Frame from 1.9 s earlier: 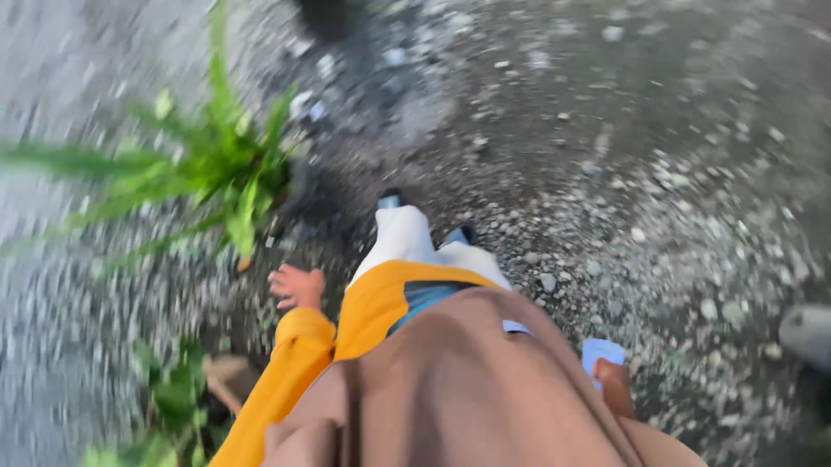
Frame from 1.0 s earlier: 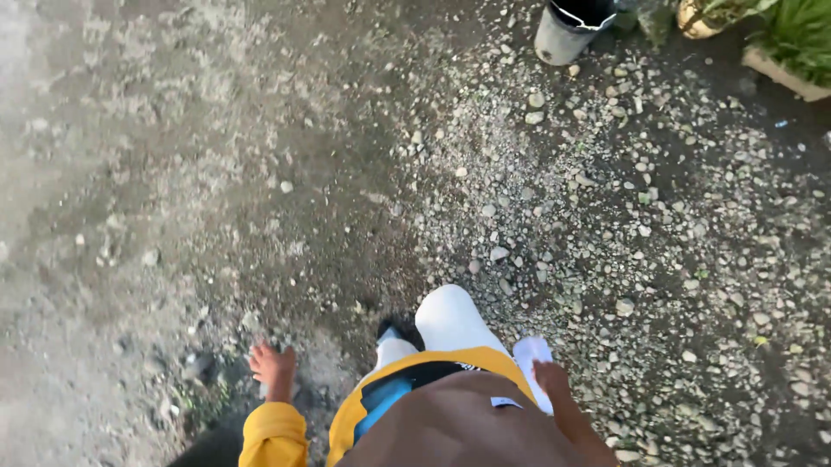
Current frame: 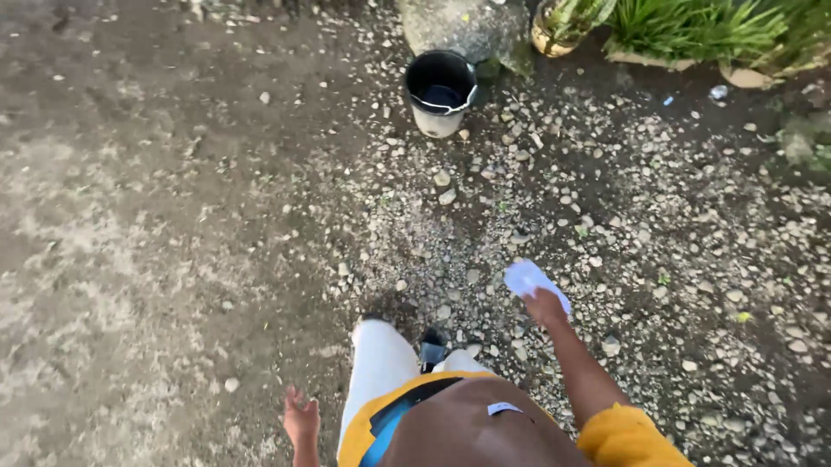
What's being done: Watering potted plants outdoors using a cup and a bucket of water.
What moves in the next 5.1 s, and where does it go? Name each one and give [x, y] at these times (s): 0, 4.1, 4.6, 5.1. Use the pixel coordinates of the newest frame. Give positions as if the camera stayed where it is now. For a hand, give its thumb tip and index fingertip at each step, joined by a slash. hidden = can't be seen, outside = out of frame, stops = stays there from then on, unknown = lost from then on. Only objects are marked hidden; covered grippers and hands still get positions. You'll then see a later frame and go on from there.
translucent plastic cup with handle: [534, 283] [238, 125] [172, 254] [123, 369]
right hand: [526, 295]/[534, 292] [251, 102]/[253, 112] [146, 225]/[159, 225] [86, 352]/[95, 343]

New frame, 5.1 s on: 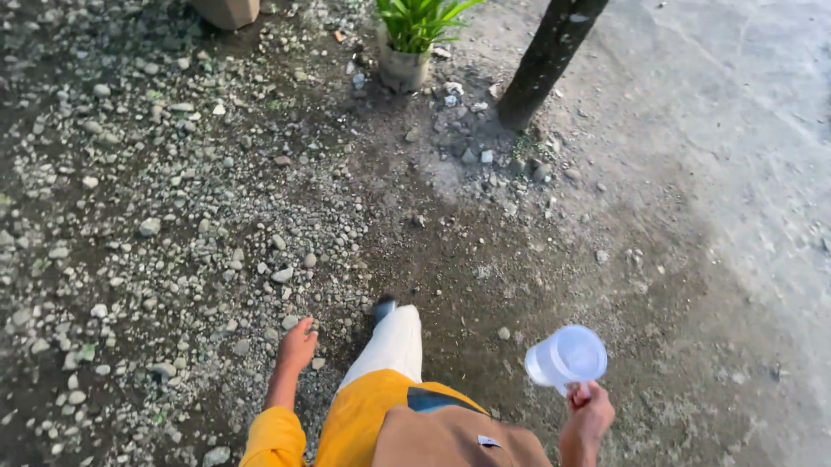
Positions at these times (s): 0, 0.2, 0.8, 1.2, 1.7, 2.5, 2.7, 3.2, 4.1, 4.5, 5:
translucent plastic cup with handle: [566, 357] [551, 305] [500, 135] [477, 56] outside outside outside outside outside outside outside
left hand: [315, 332]/[313, 317] [309, 311]/[306, 297] [293, 147]/[297, 134] [293, 117]/[293, 106] [275, 65]/[269, 58] outside outside outside outside stops
right hand: [596, 386]/[587, 392] [578, 326]/[572, 335] [518, 150]/[516, 155] [499, 69]/[497, 73] outside outside outside outside outside outside outside

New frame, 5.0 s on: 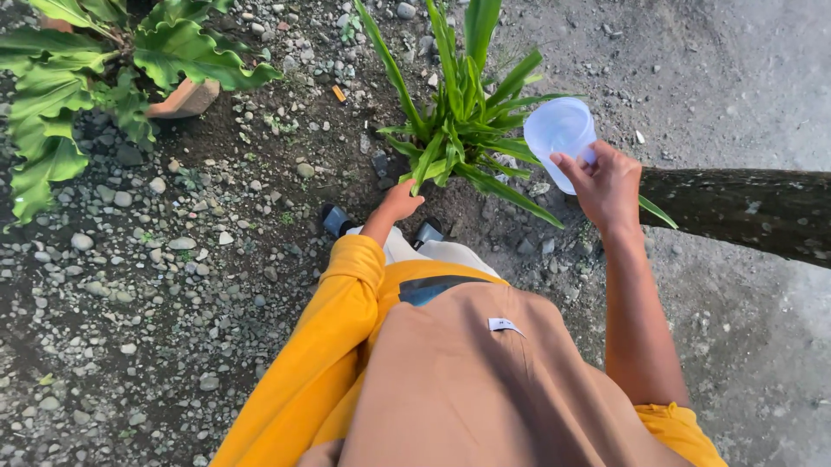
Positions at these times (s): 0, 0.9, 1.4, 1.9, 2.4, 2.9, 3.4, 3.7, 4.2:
translucent plastic cup with handle: [561, 140] [560, 157] [565, 166] [570, 161] [578, 173] [578, 172] [578, 161] [572, 171] [544, 166]
left hand: [424, 196]/[415, 180] [423, 178]/[415, 160] [423, 178]/[415, 159] [422, 178]/[416, 161] [421, 178]/[416, 162] [423, 184]/[416, 167] [425, 181]/[417, 165] [426, 181]/[419, 165] [431, 179]/[425, 161]
right hand: [556, 158]/[583, 176] [557, 169]/[581, 190] [557, 184]/[583, 199] [561, 177]/[587, 194] [572, 184]/[595, 205] [568, 188]/[593, 204] [569, 177]/[596, 193] [566, 185]/[590, 201] [537, 190]/[562, 198]

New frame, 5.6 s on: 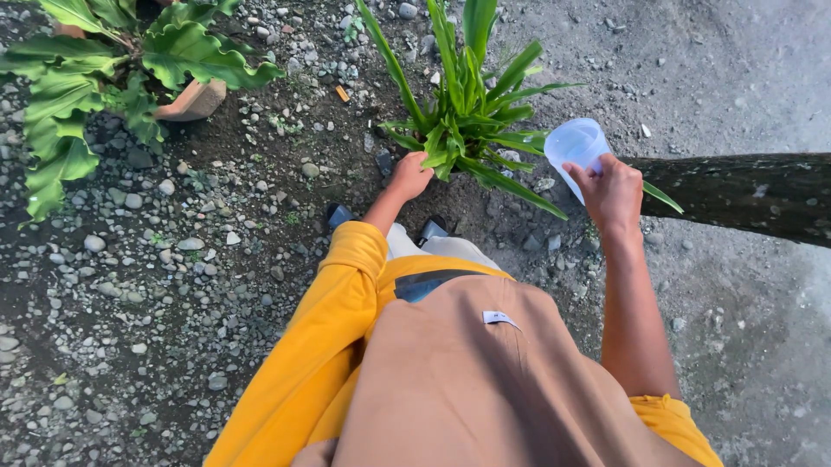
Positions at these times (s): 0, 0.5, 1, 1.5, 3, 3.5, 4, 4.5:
translucent plastic cup with handle: [578, 154] [580, 119] [562, 81] [514, 104] [519, 118] [511, 140] [506, 134] [517, 69]
left hand: [432, 170]/[427, 153] [432, 172]/[427, 156] [430, 167]/[426, 150] [436, 154]/[431, 138] [433, 124]/[436, 111] [410, 164]/[384, 149] [451, 140]/[447, 138] [446, 123]/[445, 115]
right hand: [565, 169]/[594, 182] [568, 136]/[597, 145] [554, 101]/[584, 108] [509, 123]/[538, 129] [510, 142]/[534, 147] [502, 166]/[526, 169] [489, 160]/[510, 158] [499, 93]/[523, 95]

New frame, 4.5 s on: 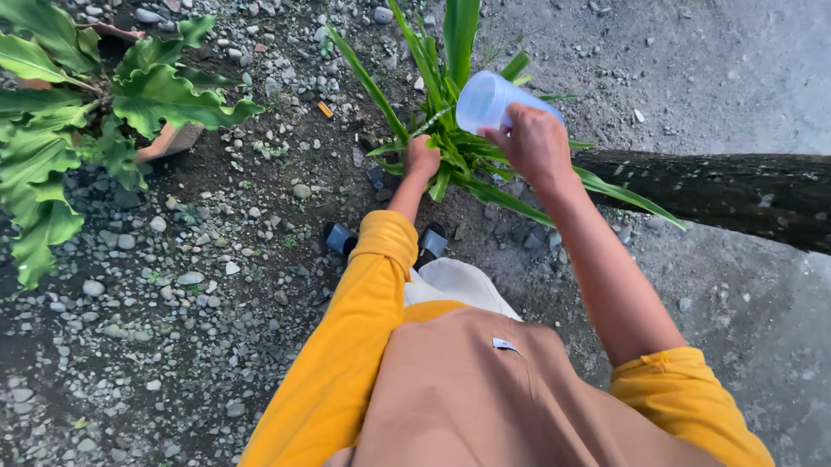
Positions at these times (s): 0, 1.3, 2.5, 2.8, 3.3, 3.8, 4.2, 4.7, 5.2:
translucent plastic cup with handle: [504, 108] [566, 5] [546, 131] [551, 147] [547, 158] [568, 171] [566, 166] [569, 168] [567, 185]
left hand: [435, 148]/[432, 139] [396, 172]/[392, 158] [446, 184]/[458, 155] [442, 187]/[451, 177] [433, 185]/[437, 181] [420, 182]/[428, 179] [420, 186]/[427, 182] [418, 189]/[427, 183] [413, 202]/[394, 170]
right hand: [487, 133]/[512, 134] outside [540, 143]/[566, 153] [545, 167]/[569, 173] [542, 174]/[565, 180] [558, 185]/[583, 194] [554, 185]/[578, 191] [558, 177]/[584, 188] [557, 196]/[581, 208]

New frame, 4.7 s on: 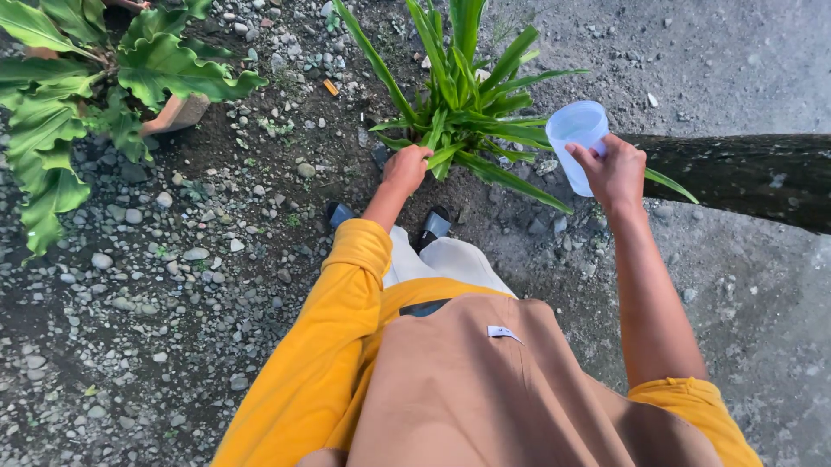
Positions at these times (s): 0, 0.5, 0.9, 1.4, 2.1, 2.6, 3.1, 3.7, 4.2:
translucent plastic cup with handle: [579, 141] [577, 158] [565, 171] [548, 170] [541, 141] [545, 134] [556, 163] [541, 180] [533, 155]
left hand: [424, 162]/[433, 157] [419, 176]/[401, 143] [415, 186]/[402, 179] [431, 173]/[432, 178] [439, 161]/[438, 161] [436, 164]/[434, 162] [426, 165]/[425, 165] [435, 150]/[427, 141] [432, 144]/[425, 134]
right hand: [568, 150]/[595, 162] [566, 169]/[590, 182] [555, 187]/[580, 201] [538, 193]/[562, 199] [520, 164]/[542, 163] [533, 157]/[559, 162] [548, 179]/[572, 189] [535, 195]/[555, 204] [519, 172]/[538, 176]

